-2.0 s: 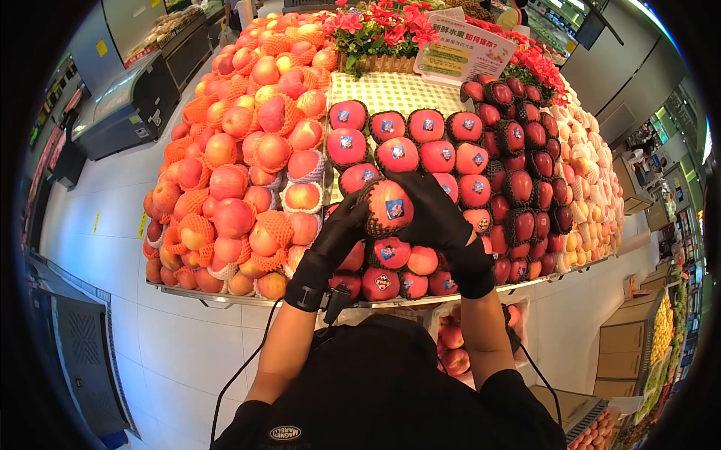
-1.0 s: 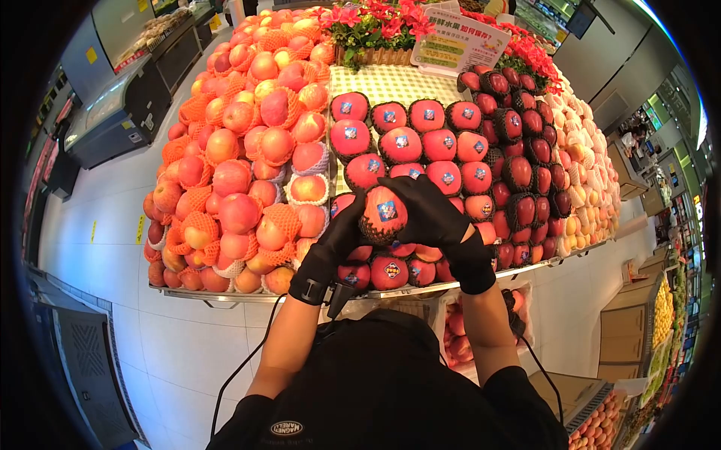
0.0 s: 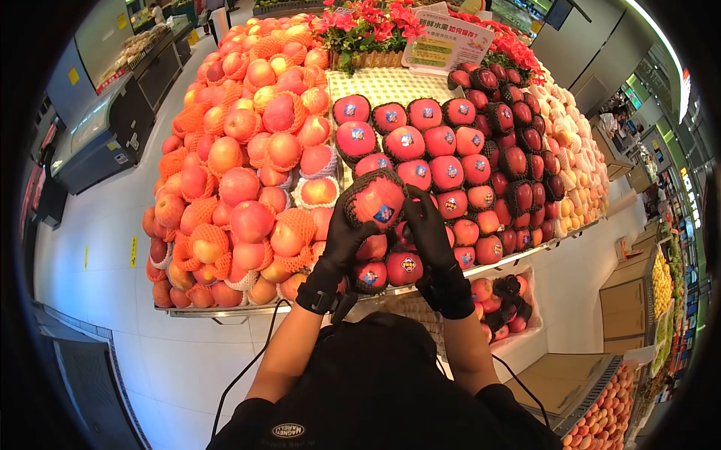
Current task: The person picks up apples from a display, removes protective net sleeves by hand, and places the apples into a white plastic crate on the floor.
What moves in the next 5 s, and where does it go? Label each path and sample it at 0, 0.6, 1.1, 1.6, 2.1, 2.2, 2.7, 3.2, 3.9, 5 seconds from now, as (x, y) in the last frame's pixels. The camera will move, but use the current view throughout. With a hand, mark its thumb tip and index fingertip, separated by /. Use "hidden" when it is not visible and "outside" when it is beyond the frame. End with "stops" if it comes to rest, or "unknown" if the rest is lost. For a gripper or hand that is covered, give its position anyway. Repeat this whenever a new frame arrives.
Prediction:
red-orange apple with blue sticker: (377, 201) (376, 217) (377, 208) (377, 220) (383, 220) (379, 223) (384, 209) (385, 202) (425, 222) (369, 212)
black foam net sleeve: (363, 188) (349, 214) (358, 206) (354, 216) (356, 225) (355, 228) (356, 221) (351, 216) (338, 217) (374, 244)
left hand: (382, 225)/(362, 188) (374, 242)/(367, 202) (382, 236)/(358, 197) (342, 218)/(346, 214) (342, 208)/(360, 201) (343, 208)/(361, 201) (347, 220)/(356, 218) (347, 232)/(349, 218) (310, 214)/(321, 207) (381, 227)/(375, 200)
right hand: (404, 204)/(408, 191) (401, 198)/(401, 196) (386, 219)/(397, 197) (388, 224)/(390, 206) (390, 230)/(399, 192) (382, 233)/(395, 193) (395, 209)/(407, 183) (374, 223)/(410, 178) (398, 245)/(433, 204) (403, 225)/(415, 191)

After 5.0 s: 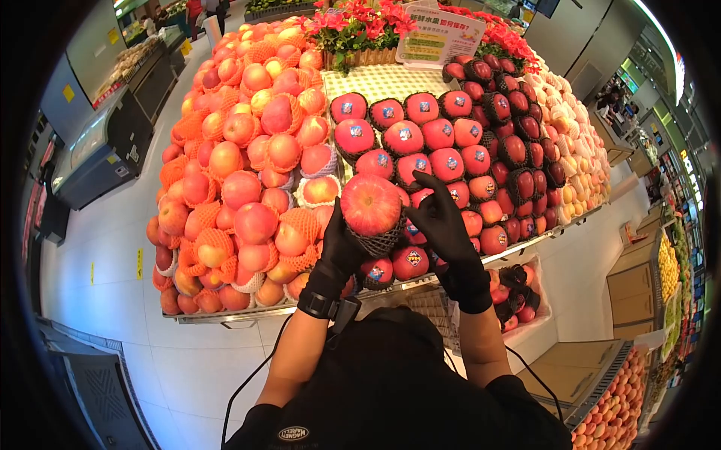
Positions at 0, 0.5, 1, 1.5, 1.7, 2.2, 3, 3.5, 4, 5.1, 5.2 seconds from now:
red-orange apple with blue sticker: (371, 206) (375, 201) (392, 208) (415, 234) (430, 236) (488, 247) (548, 271) (553, 298) (539, 314) (536, 290) (535, 291)
black foam net sleeve: (377, 237) (345, 196) (363, 202) (379, 215) (389, 215) (392, 211) (411, 234) (429, 246) (431, 253) (431, 269) (418, 269)
left hand: (384, 220)/(376, 194) (370, 221)/(350, 181) (363, 220)/(351, 198) (376, 224)/(379, 198) (394, 217)/(396, 199) (409, 206)/(406, 189) (445, 229)/(444, 215) (470, 245)/(470, 233) (472, 254)/(469, 242) (468, 259)/(462, 246) (451, 256)/(446, 244)
right hand: (405, 217)/(415, 183) (403, 213)/(403, 201) (407, 215)/(399, 205) (433, 220)/(404, 221) (447, 234)/(419, 231) (507, 250)/(488, 237) (563, 274)/(549, 266) (564, 298)/(553, 292) (549, 310)/(538, 306) (540, 282)/(538, 291) (540, 283)/(538, 293)

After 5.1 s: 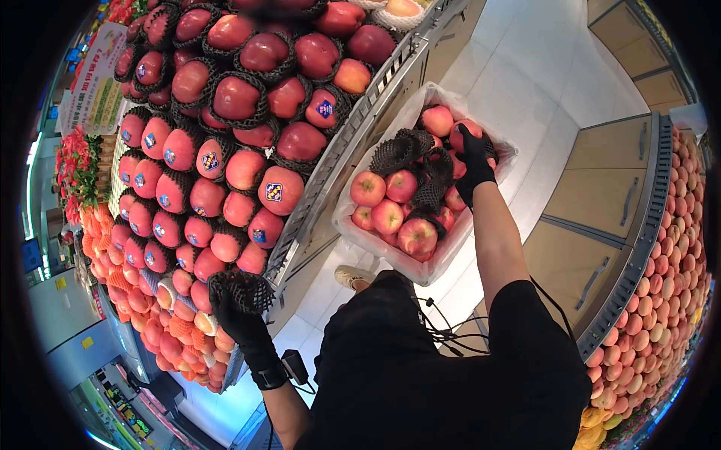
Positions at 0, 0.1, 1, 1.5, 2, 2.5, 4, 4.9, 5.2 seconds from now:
black foam net sleeve: (243, 292) (244, 292) (290, 264) (335, 258) (392, 156) (386, 149) stops
left hand: (226, 297)/(222, 278) (223, 296)/(219, 279) (285, 274)/(272, 256) (329, 273)/(319, 256) (268, 289)/(262, 273) (237, 311)/(232, 297) (183, 349)/(183, 345) (175, 351)/(174, 345) (176, 351)/(175, 345)
right hand: (460, 125)/(475, 129) (462, 125)/(477, 131) (406, 195)/(399, 189) (353, 246)/(349, 235) (410, 164)/(407, 159) (408, 162)/(406, 169) (253, 266)/(258, 270) (173, 259)/(176, 256) (141, 263)/(145, 259)

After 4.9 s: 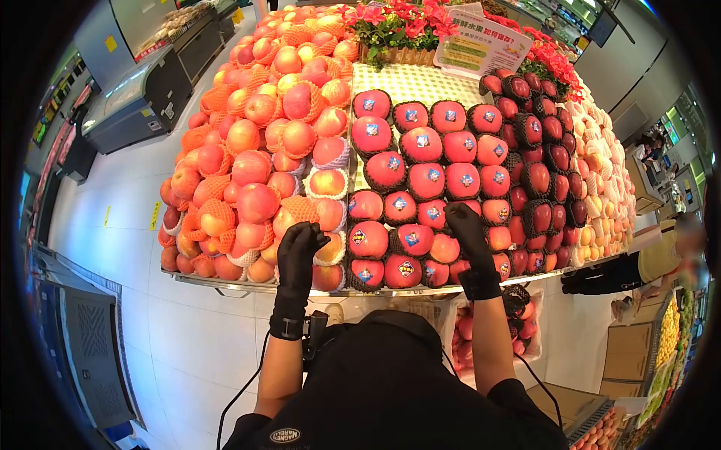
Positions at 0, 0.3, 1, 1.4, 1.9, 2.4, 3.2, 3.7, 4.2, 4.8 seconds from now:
pink-red apple with blue sticker: (372, 105) (372, 105) (372, 105) (370, 104) (365, 102) (368, 104) (392, 81) (415, 131) (410, 181) (395, 200)
black foam net sleeve: (372, 116) (372, 116) (372, 116) (369, 116) (364, 114) (366, 115) (378, 87) (398, 123) (387, 176) (377, 181)
left hand: (305, 230)/(308, 225) (303, 231)/(306, 225) (291, 233)/(295, 229) (288, 231)/(292, 226) (287, 230)/(290, 224) (289, 228)/(295, 224) (289, 224)/(293, 218) (300, 224)/(307, 219) (341, 203)/(349, 195) (370, 201)/(371, 193)
right hand: (448, 213)/(446, 213) (437, 176)/(441, 180) (383, 107)/(401, 94) (365, 102)/(382, 96) (363, 92)/(374, 98) (361, 107)/(372, 98) (383, 81)/(399, 73) (422, 129)/(423, 124) (422, 177)/(415, 173) (409, 197)/(407, 175)

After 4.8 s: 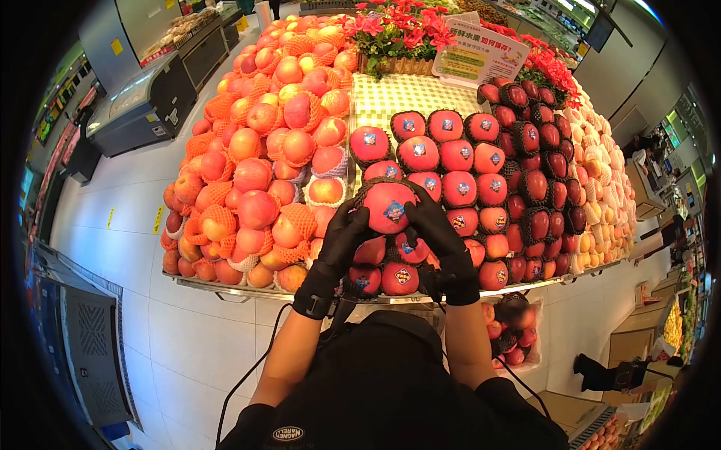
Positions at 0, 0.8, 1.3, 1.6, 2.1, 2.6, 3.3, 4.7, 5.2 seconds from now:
pink-red apple with blue sticker: (390, 207) (392, 203) (401, 202) (406, 198) (382, 192) (385, 195) (392, 197) (342, 203) (346, 214)
black foam net sleeve: (373, 189) (367, 209) (373, 212) (382, 204) (392, 220) (391, 226) (401, 172) (413, 206) (413, 211)
left hand: (365, 208)/(367, 201) (363, 204)/(370, 201) (358, 204)/(359, 194) (361, 208)/(355, 191) (366, 209)/(359, 192) (363, 208)/(363, 193) (379, 222)/(361, 183) (378, 234)/(358, 199) (337, 221)/(351, 207)
right hand: (403, 204)/(401, 183) (406, 208)/(404, 189) (422, 205)/(411, 189) (414, 207)/(420, 182) (406, 197)/(406, 180) (419, 191)/(399, 183) (405, 211)/(408, 178) (437, 199)/(423, 200) (424, 226)/(426, 217)

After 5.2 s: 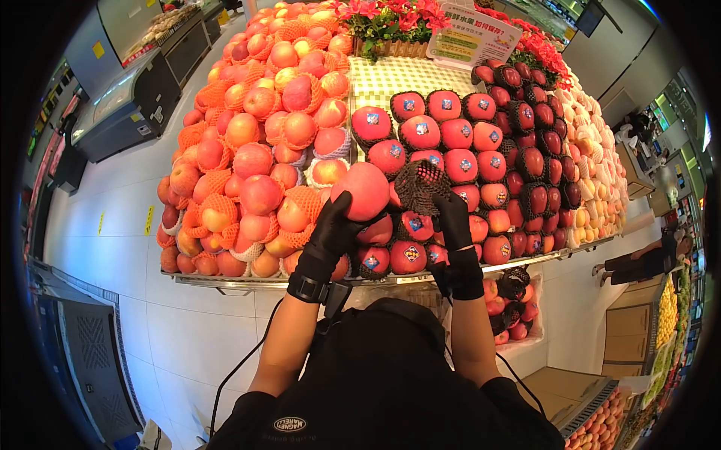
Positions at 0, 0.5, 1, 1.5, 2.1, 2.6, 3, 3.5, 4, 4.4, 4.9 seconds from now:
pink-red apple with blue sticker: (360, 191) (350, 202) (351, 223) (388, 237) (437, 259) (440, 255) (471, 266) (499, 292) (495, 305) (511, 312) (523, 336)
black foam net sleeve: (422, 187) (423, 208) (432, 239) (468, 257) (511, 294) (511, 314) (502, 322) stops
left hand: (352, 199)/(361, 186) (348, 216)/(353, 195) (349, 241)/(347, 208) (384, 252)/(385, 225) (430, 266)/(434, 254) (434, 258)/(436, 258) (475, 278)/(467, 254) (496, 315)/(503, 276) (492, 328)/(507, 289) (490, 310)/(494, 271) (473, 296)/(470, 271)
right hand: (432, 202)/(433, 193) (438, 216)/(436, 214) (446, 248)/(445, 251) (482, 267)/(476, 270) (510, 307)/(504, 311) (517, 318)/(514, 316) (539, 322)/(539, 315) (497, 304)/(506, 283) (485, 316)/(493, 291) (505, 319)/(517, 305) (517, 334)/(529, 334)

